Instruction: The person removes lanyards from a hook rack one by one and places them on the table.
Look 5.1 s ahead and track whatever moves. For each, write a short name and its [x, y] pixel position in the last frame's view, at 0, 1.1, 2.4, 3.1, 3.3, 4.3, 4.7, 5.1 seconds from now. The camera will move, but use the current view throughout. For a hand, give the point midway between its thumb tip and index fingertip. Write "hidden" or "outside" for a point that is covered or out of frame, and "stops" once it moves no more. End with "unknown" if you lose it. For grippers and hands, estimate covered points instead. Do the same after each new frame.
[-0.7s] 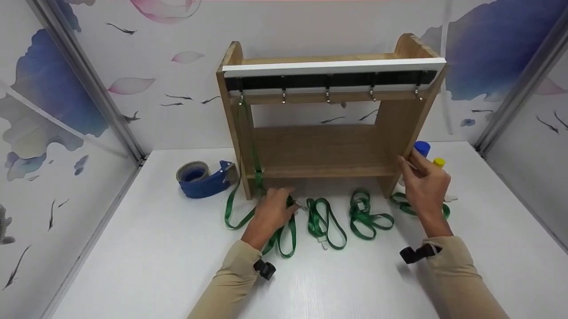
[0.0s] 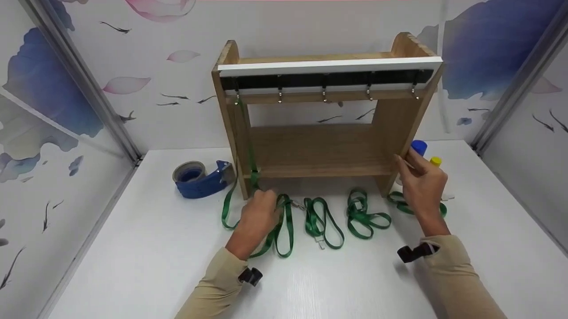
green lanyard: [249, 168] [249, 168] [249, 168] [253, 146] [251, 145] [237, 176] [244, 174] [237, 182]
left hand: [283, 207] [257, 156] [247, 155] [265, 156] [259, 157] [233, 139] [238, 142] [230, 153]

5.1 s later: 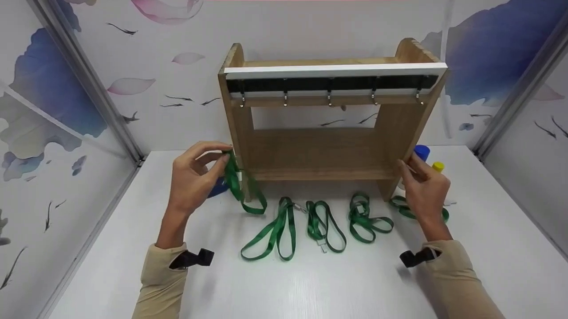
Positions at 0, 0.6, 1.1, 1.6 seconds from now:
green lanyard: [241, 184] [217, 199] [227, 201] [231, 203]
left hand: [234, 155] [227, 167] [232, 186] [231, 210]

